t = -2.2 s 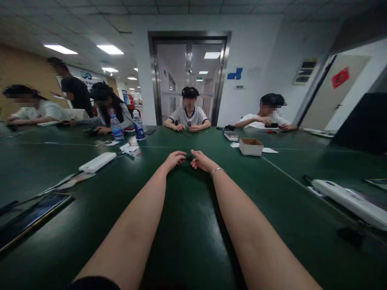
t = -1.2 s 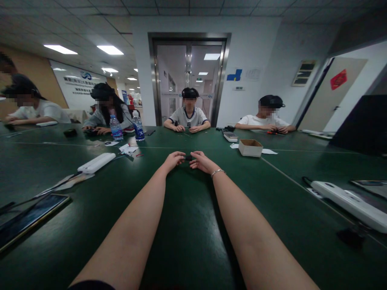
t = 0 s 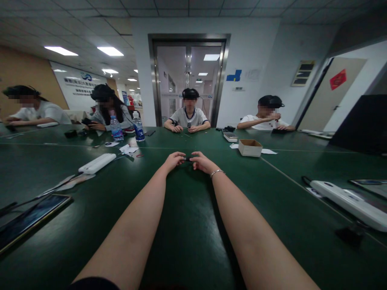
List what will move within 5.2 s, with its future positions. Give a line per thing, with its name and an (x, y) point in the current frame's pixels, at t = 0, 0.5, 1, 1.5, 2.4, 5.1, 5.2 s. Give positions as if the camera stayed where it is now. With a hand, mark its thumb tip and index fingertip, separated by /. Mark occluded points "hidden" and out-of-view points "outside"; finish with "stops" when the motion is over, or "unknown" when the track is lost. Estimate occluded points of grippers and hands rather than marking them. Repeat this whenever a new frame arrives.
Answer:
black binder clip: (188, 159) (189, 159) (188, 159) (189, 160) (185, 163) (38, 221) (38, 221)
black binder clip: (351, 234) (351, 234) (351, 234) (351, 234) (351, 234) (186, 161) (186, 161)
right hand: (190, 158)/(192, 154) (190, 155)/(190, 157) (190, 158)/(191, 154) (190, 155)/(190, 157) (182, 169)/(185, 163) (185, 167)/(186, 165) (184, 167)/(186, 164)

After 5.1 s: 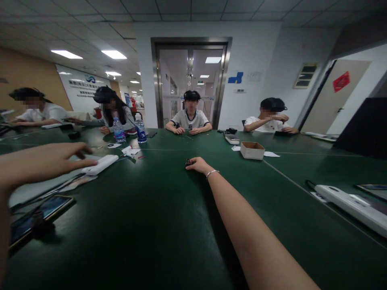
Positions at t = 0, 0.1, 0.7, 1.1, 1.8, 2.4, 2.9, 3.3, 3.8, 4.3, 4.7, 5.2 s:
right hand: (187, 169)/(187, 167) (186, 169)/(187, 166) (188, 167)/(188, 165) (189, 163)/(189, 160) (193, 162)/(192, 158) (193, 162)/(191, 157) (193, 162)/(191, 157) (192, 159)/(193, 160) (192, 158)/(194, 161) (193, 161)/(192, 159) (192, 162)/(190, 158) (191, 163)/(189, 157)

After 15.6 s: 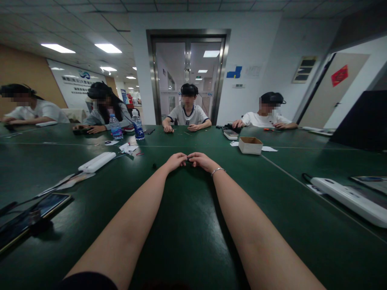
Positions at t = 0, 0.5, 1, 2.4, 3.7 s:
left hand: (187, 158)/(188, 159) (187, 155)/(188, 159) (187, 159)/(189, 159) (187, 154)/(188, 161) (168, 160)/(169, 156)

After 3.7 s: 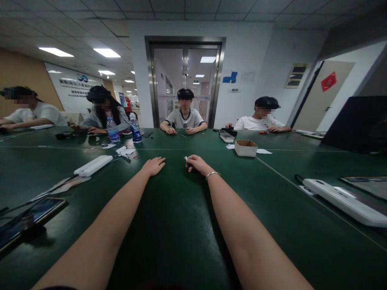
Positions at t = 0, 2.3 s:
black binder clip: (31, 227) (152, 171)
left hand: (165, 163)/(165, 159) (153, 174)/(156, 172)

